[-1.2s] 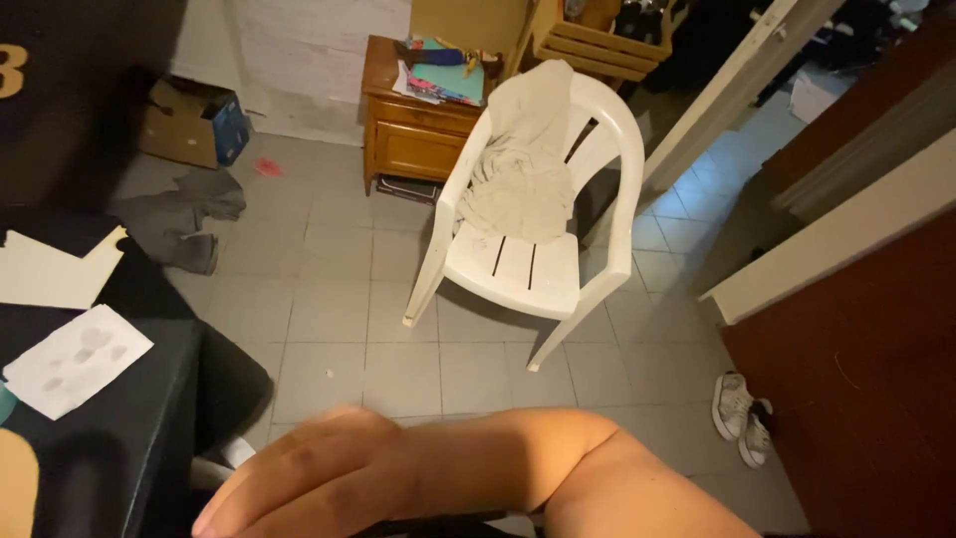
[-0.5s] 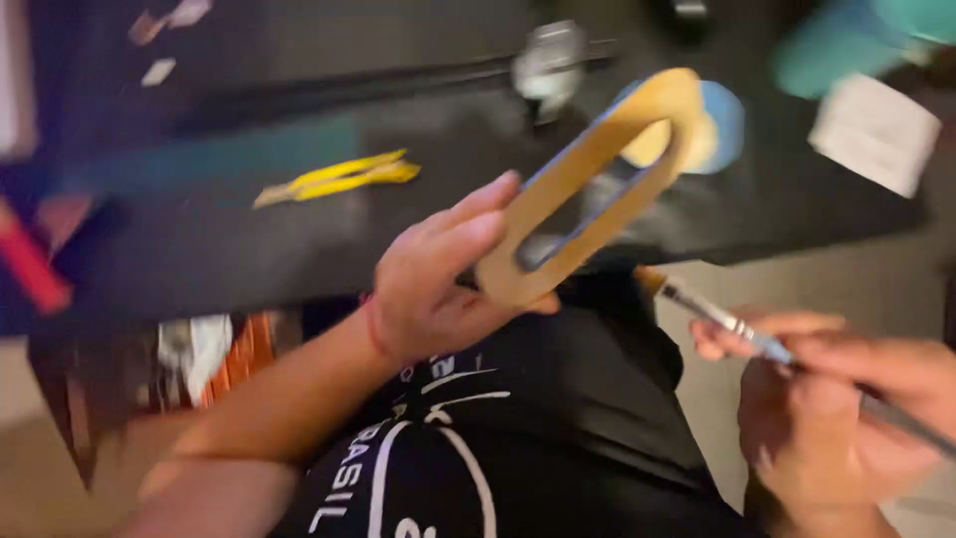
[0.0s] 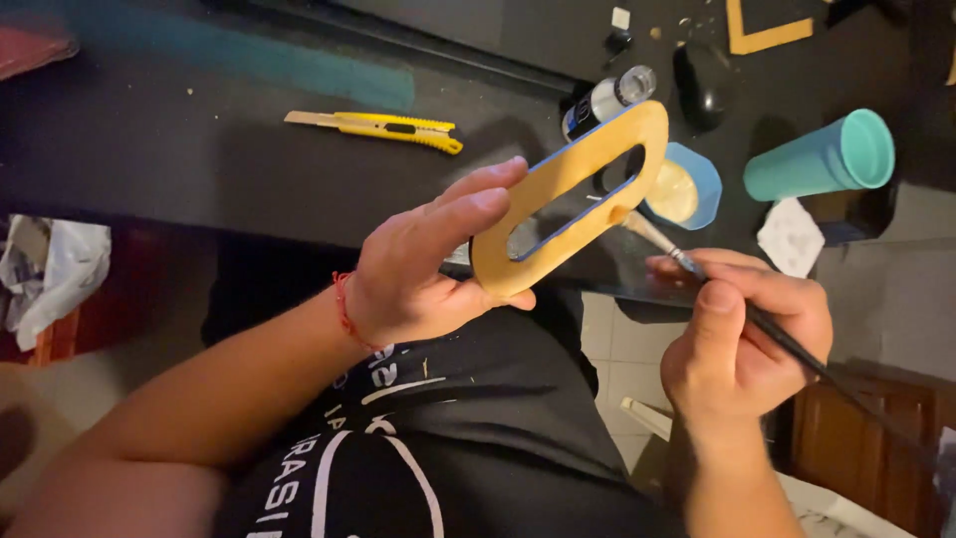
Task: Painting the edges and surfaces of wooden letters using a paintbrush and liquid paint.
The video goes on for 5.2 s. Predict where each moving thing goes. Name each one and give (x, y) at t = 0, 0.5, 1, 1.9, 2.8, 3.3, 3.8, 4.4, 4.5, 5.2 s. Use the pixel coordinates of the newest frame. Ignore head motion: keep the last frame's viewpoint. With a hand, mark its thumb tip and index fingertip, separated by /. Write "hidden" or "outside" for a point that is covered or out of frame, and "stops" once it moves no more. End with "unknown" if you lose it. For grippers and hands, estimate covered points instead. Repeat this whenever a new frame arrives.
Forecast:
wooden letter O: (572, 200) (622, 208) (607, 210) (525, 236) (503, 232) (502, 232) (499, 229) (498, 228) (498, 231) (463, 201)
black-handled paintbrush: (769, 326) (703, 445) (669, 468) (670, 359) (649, 298) (615, 337) (624, 336) (624, 332) (622, 310) (721, 297)
left hand: (538, 300)/(499, 197) (565, 307)/(537, 202) (556, 316)/(517, 199) (489, 302)/(481, 202) (470, 292)/(462, 205) (472, 291)/(461, 202) (472, 289)/(459, 200) (470, 290)/(456, 199) (468, 291)/(456, 200) (377, 213)/(409, 109)
right hand: (719, 288)/(721, 278) (662, 405)/(657, 381) (634, 424)/(638, 396) (626, 305)/(618, 301) (593, 266)/(593, 280) (573, 292)/(574, 291) (576, 294)/(576, 295) (574, 298)/(570, 295) (586, 291)/(583, 291) (707, 315)/(711, 281)

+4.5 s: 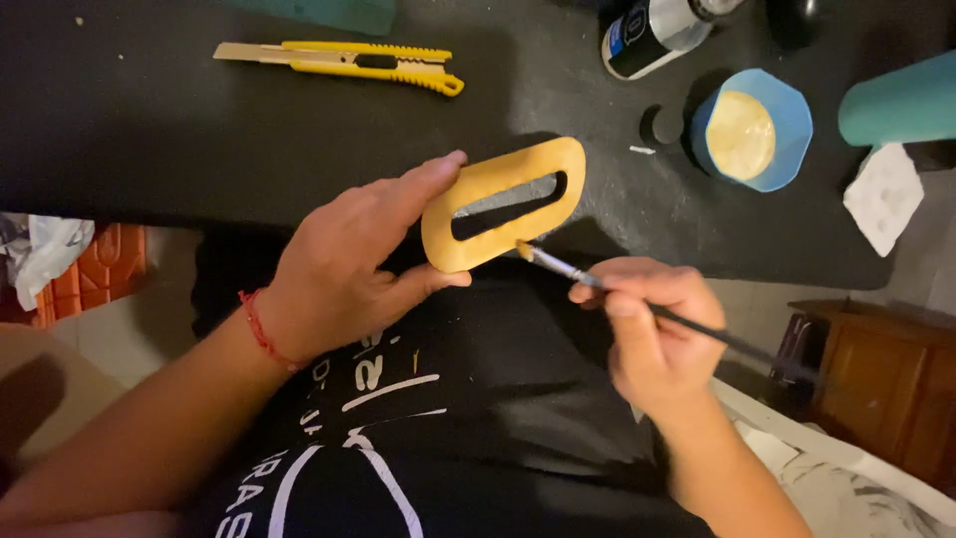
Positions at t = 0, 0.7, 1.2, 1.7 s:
wooden letter O: (505, 205) (447, 188) (535, 86) (525, 155)
black-handled paintbrush: (668, 314) (821, 318) (786, 494) outside
left hand: (468, 280)/(448, 164) (306, 223)/(360, 36) outside outside
right hand: (620, 288)/(615, 284) (796, 342)/(807, 293) (790, 531)/(772, 429) (713, 487)/(664, 409)

